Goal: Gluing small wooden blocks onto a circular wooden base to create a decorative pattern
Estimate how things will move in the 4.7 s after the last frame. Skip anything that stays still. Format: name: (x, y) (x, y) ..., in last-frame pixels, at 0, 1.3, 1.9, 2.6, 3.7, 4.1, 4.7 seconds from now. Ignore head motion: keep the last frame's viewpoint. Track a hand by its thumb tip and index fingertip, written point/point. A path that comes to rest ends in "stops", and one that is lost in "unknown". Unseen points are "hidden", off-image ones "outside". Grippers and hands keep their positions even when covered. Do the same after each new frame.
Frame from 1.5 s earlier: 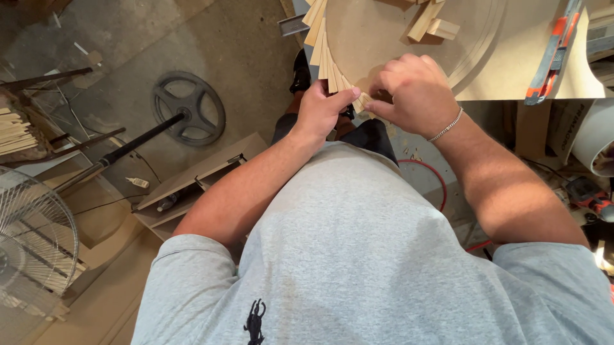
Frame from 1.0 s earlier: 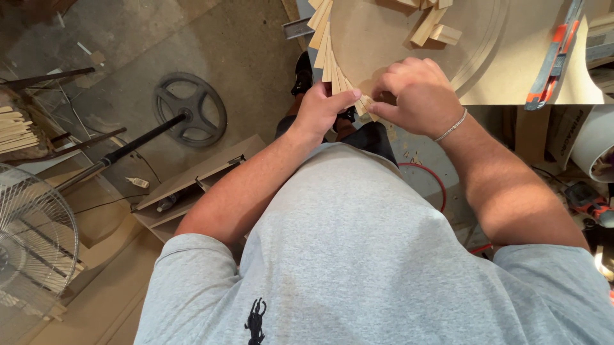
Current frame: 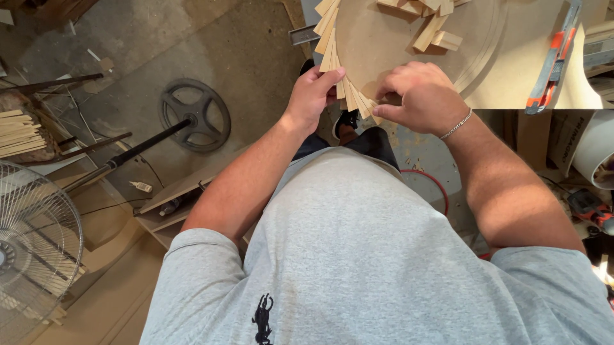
circular wooden base with block rim: (411, 32) (411, 32) (412, 36) (396, 23) stops
left hand: (342, 70)/(344, 69) (333, 47)/(335, 47) (310, 19)/(327, 41) outside (283, 117)/(284, 117) (276, 126)/(279, 130) (261, 134)/(265, 138)
right hand: (374, 112)/(382, 102) (387, 99)/(394, 94) (480, 45)/(505, 19) (410, 123)/(435, 96) (382, 81)/(400, 23) (585, 9)/outside outside

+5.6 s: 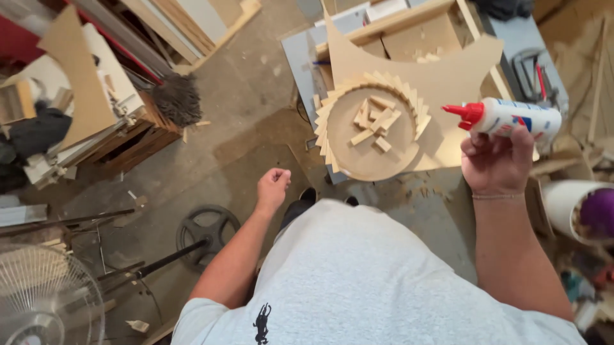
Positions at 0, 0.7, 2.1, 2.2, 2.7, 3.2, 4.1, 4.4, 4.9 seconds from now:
white glue bottle with red nozzle: (510, 119) (382, 170) (375, 171) (380, 173) (393, 180) (408, 180) (430, 168) (412, 175) (393, 178)
left hand: (287, 172)/(289, 176) (243, 196)/(237, 199) (256, 178)/(252, 179) (255, 178)/(251, 179) (249, 179)/(245, 180) stops
right hand: (516, 128)/(503, 151) (369, 170)/(390, 163) (368, 167)/(382, 167) (373, 169)/(387, 170) (388, 177)/(401, 179) (402, 177)/(418, 178) (425, 165)/(439, 168) (406, 172)/(420, 174) (388, 177)/(403, 178)

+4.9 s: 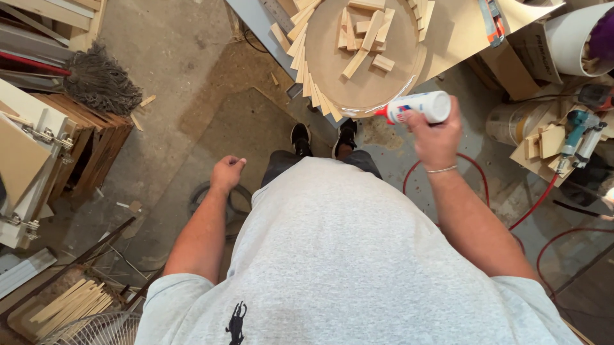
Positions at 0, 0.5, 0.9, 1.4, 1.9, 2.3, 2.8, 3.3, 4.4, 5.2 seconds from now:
white glue bottle with red nozzle: (415, 108) (409, 107) (379, 98) (425, 100) (459, 89) (442, 94) (464, 83) (480, 83) (486, 22) (472, 28)
right hand: (410, 111)/(430, 106) (401, 107)/(420, 103) (372, 100)/(391, 91) (420, 99)/(437, 97) (454, 87)/(473, 86) (437, 95)/(455, 94) (456, 80)/(477, 77) (502, 72)/(479, 73) (424, 47)/(433, 41) (450, 37)/(490, 15)

